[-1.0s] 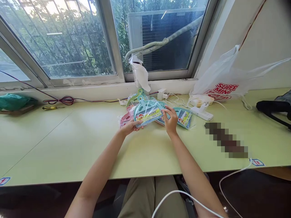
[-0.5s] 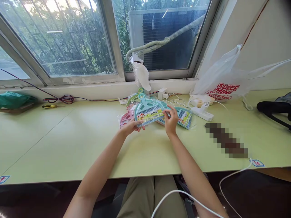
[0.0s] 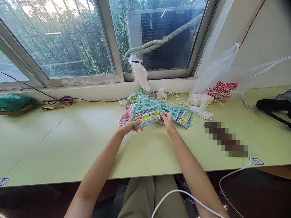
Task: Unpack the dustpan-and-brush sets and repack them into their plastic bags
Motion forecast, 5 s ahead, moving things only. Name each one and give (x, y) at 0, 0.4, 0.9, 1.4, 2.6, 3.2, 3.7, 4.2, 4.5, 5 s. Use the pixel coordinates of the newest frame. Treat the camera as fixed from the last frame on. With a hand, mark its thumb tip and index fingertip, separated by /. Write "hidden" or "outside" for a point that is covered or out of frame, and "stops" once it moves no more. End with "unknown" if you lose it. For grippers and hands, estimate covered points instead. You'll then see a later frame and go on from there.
left hand: (143, 122)/(143, 121) (141, 116)/(144, 121) (142, 116)/(141, 117) (138, 114)/(138, 117) (141, 117)/(140, 116) (139, 118)/(136, 111) (137, 114)/(136, 112) (138, 116)/(137, 115) (141, 120)/(140, 117) (140, 121)/(139, 117)

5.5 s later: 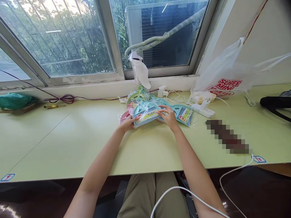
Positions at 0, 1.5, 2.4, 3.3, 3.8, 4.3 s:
left hand: (141, 118)/(139, 116) (144, 122)/(143, 110) (140, 115)/(139, 113) (143, 117)/(133, 113) stops
right hand: (157, 111)/(156, 113) (157, 113)/(158, 112) (156, 112)/(156, 111) (153, 114)/(154, 111) (150, 115)/(158, 111) unknown

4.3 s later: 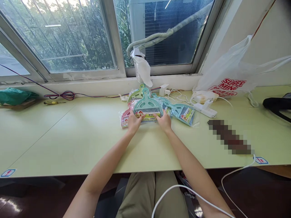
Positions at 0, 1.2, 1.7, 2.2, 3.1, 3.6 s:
left hand: (145, 115)/(136, 111) (139, 110)/(138, 110) (141, 113)/(138, 112) unknown

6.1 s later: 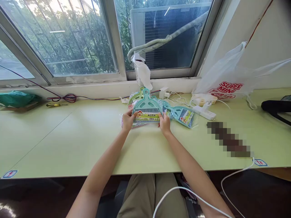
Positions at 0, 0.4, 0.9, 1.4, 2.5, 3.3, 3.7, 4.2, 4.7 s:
bagged teal dustpan-and-brush set: (147, 107) (147, 108) (132, 107) (110, 114) stops
left hand: (138, 112)/(137, 107) (138, 112)/(136, 108) (124, 109)/(120, 109) (102, 117)/(98, 116) (112, 116)/(113, 117) (116, 118)/(117, 118) (117, 118)/(117, 117) (118, 116)/(120, 113) (119, 115)/(120, 110)

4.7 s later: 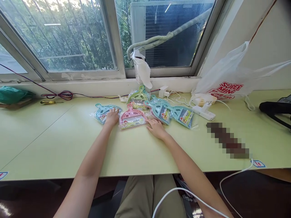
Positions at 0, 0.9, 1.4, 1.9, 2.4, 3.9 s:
left hand: (117, 114)/(119, 109) (115, 115)/(114, 109) (113, 115)/(112, 110) (112, 115)/(112, 111) (112, 115)/(112, 110) (126, 114)/(128, 112)

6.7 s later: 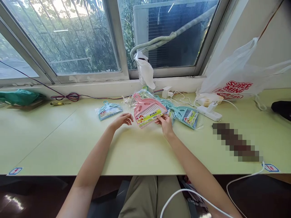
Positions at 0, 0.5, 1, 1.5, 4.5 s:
pink dustpan: (148, 111) (147, 112) (146, 114) (138, 118) (133, 122)
pink hand brush: (146, 109) (146, 110) (144, 112) (137, 115) (174, 118)
clear plastic bag: (134, 105) (111, 109) (106, 106) stops
colorful paper label card: (150, 117) (150, 118) (148, 120) (145, 128) (148, 136)
left hand: (131, 115)/(132, 120) (110, 113)/(110, 116) (105, 107)/(108, 111) (127, 109)/(129, 108) (128, 112)/(129, 113)
right hand: (156, 115)/(157, 115) (156, 115)/(157, 116) (154, 116)/(155, 117) (150, 123)/(149, 121) (171, 108)/(164, 111)

